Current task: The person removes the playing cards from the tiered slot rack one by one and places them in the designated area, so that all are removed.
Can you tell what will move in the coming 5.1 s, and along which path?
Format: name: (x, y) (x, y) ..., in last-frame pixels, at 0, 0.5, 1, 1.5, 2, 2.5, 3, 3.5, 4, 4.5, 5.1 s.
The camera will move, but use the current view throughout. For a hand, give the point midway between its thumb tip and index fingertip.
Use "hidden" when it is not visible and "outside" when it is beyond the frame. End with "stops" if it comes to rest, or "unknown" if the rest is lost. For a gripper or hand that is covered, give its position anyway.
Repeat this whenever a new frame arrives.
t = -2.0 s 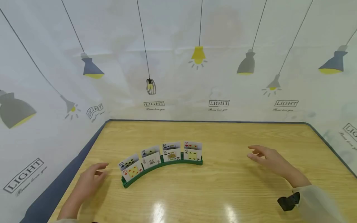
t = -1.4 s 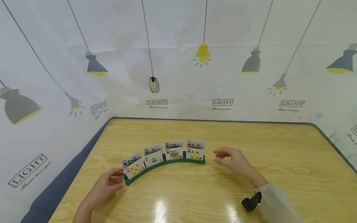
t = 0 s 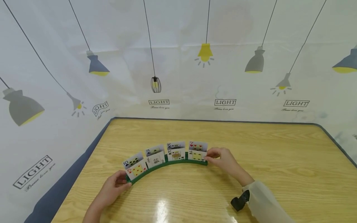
black four playing card: (197, 156) (198, 156) (203, 156) (220, 151) (232, 144) (234, 144) (233, 141) (230, 143) (232, 147) stops
right hand: (203, 155) (205, 155) (209, 152) (225, 148) (237, 142) (238, 139) (237, 136) (234, 138) (235, 142) stops

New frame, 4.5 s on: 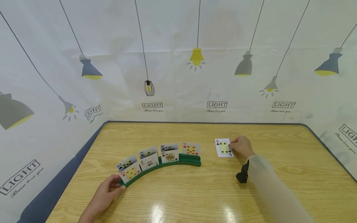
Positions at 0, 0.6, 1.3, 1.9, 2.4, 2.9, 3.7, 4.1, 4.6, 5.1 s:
seven of hearts playing card: (191, 149) (191, 149) (191, 149) (191, 149) (192, 149) (191, 148) (209, 140) (230, 136) (244, 136) (243, 142)
right hand: (227, 144) (228, 143) (216, 138) (199, 151) (197, 152) (196, 151) (214, 143) (234, 139) (247, 139) (247, 144)

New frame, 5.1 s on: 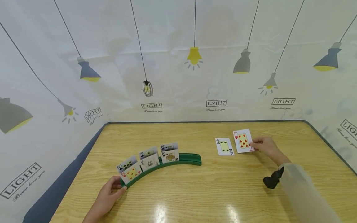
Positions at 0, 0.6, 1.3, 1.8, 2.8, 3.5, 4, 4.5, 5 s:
right hand: (248, 142) (247, 145) (247, 147) (245, 143) (191, 149) (179, 152) stops

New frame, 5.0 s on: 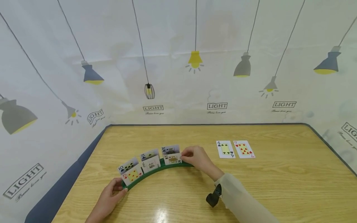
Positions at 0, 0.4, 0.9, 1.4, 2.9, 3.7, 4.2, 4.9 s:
king of spades playing card: (173, 159) (176, 157) (189, 155) (211, 146) (266, 147) stops
right hand: (181, 155) (183, 153) (194, 150) (217, 142) (267, 141) (266, 144) (266, 144) (262, 136)

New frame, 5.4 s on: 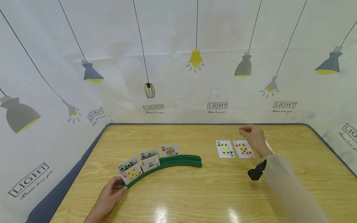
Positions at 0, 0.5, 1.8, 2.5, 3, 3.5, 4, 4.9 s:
king of clubs playing card: (170, 151) (170, 151) (171, 151) (171, 151) (170, 149) (170, 146) (178, 141) (219, 132)
right hand: (237, 129) (208, 135) (178, 153) (179, 153) (178, 151) (179, 147) (187, 141) (226, 133)

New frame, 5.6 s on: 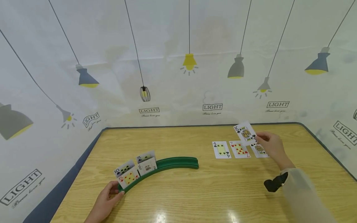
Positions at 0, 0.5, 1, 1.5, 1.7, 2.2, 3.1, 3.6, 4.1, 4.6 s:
king of clubs playing card: (246, 134) (265, 137) (277, 144) (279, 147) (279, 148) (278, 148) stops
right hand: (252, 135) (270, 137) (282, 144) (285, 149) (285, 149) (284, 150) (283, 148) (262, 133) (225, 132) (194, 144)

